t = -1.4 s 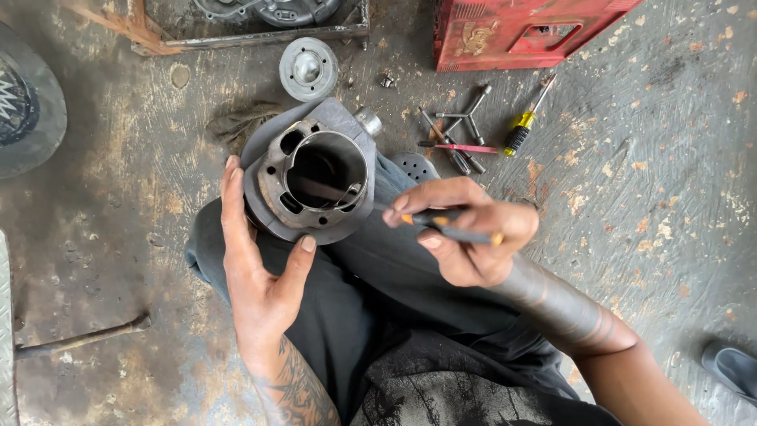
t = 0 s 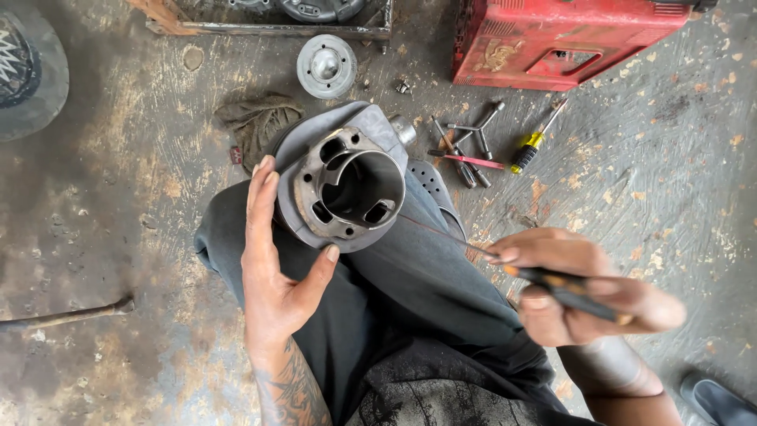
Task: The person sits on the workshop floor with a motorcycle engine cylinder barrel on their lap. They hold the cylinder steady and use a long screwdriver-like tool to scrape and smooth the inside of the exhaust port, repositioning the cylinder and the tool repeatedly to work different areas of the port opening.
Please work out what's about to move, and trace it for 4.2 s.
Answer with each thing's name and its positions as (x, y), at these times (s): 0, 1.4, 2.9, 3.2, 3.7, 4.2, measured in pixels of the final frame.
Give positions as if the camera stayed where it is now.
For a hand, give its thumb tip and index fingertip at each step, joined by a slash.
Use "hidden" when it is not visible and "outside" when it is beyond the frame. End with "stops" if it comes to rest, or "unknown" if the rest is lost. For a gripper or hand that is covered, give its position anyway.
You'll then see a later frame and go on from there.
grey finned engine cylinder barrel: (343, 178) (341, 174) (354, 193) (354, 190) (353, 189) (344, 195)
long file with black and orange handle: (520, 272) (470, 276) (464, 211) (534, 201) (435, 279) (453, 265)
left hand: (335, 249)/(277, 175) (336, 245)/(275, 172) (350, 268)/(310, 210) (348, 264)/(303, 206) (346, 260)/(297, 194) (350, 264)/(299, 198)
right hand: (532, 296)/(603, 297) (476, 296)/(507, 306) (460, 235)/(483, 171) (531, 226)/(605, 176) (426, 287)/(436, 292) (453, 281)/(470, 287)

